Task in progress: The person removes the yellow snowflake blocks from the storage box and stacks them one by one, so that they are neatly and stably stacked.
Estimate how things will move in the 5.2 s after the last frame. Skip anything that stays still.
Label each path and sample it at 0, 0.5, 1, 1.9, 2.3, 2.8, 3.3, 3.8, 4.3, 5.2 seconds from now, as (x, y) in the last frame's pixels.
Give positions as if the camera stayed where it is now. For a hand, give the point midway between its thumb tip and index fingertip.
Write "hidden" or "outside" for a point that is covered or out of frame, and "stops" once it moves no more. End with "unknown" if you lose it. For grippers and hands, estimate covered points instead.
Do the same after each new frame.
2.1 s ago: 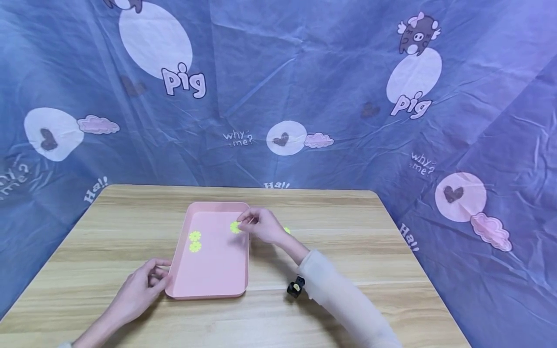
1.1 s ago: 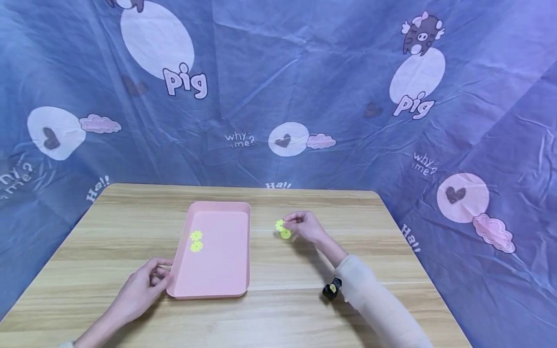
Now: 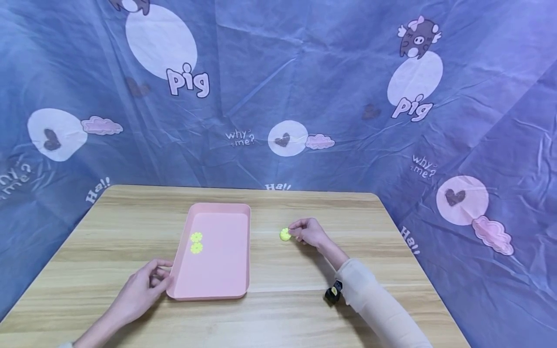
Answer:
right hand: (294, 233) (294, 233) (292, 227) (238, 226) (219, 238) (204, 246) (201, 250) (198, 251) (198, 253) (207, 255)

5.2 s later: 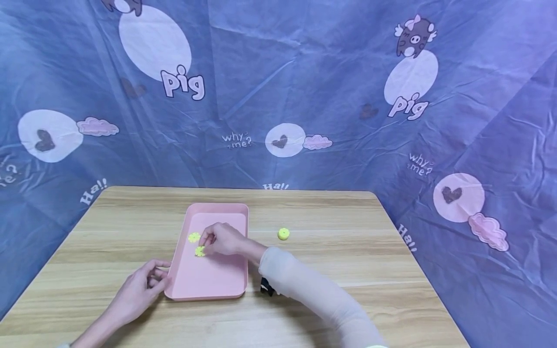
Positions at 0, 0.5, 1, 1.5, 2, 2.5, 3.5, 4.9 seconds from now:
yellow snowflake block: (200, 251) (214, 249) (233, 237) (263, 230) (284, 226) (284, 230) (282, 231) hidden
right hand: (205, 253) (220, 249) (241, 240) (271, 232) (292, 228) (293, 231) (291, 233) (245, 222)

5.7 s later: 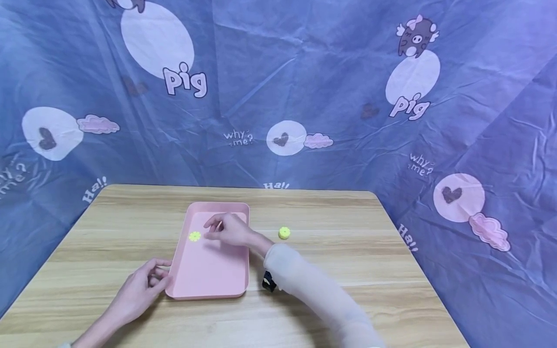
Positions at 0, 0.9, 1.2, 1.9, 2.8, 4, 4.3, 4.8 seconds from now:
yellow snowflake block: (195, 236) (194, 232) (195, 233) (197, 236) (197, 237) (215, 229) (228, 224) (254, 219)
right hand: (207, 234) (198, 235) (198, 236) (203, 238) (200, 241) (221, 229) (234, 224) (262, 219)

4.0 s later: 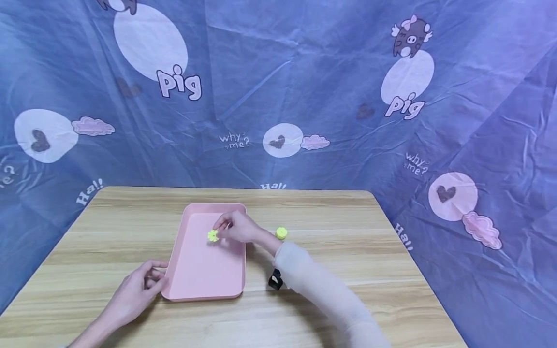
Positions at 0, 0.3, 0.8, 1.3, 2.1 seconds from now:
yellow snowflake block: (213, 236) (226, 230) (253, 224) (276, 223) hidden
right hand: (219, 236) (233, 230) (261, 224) (284, 225) unknown

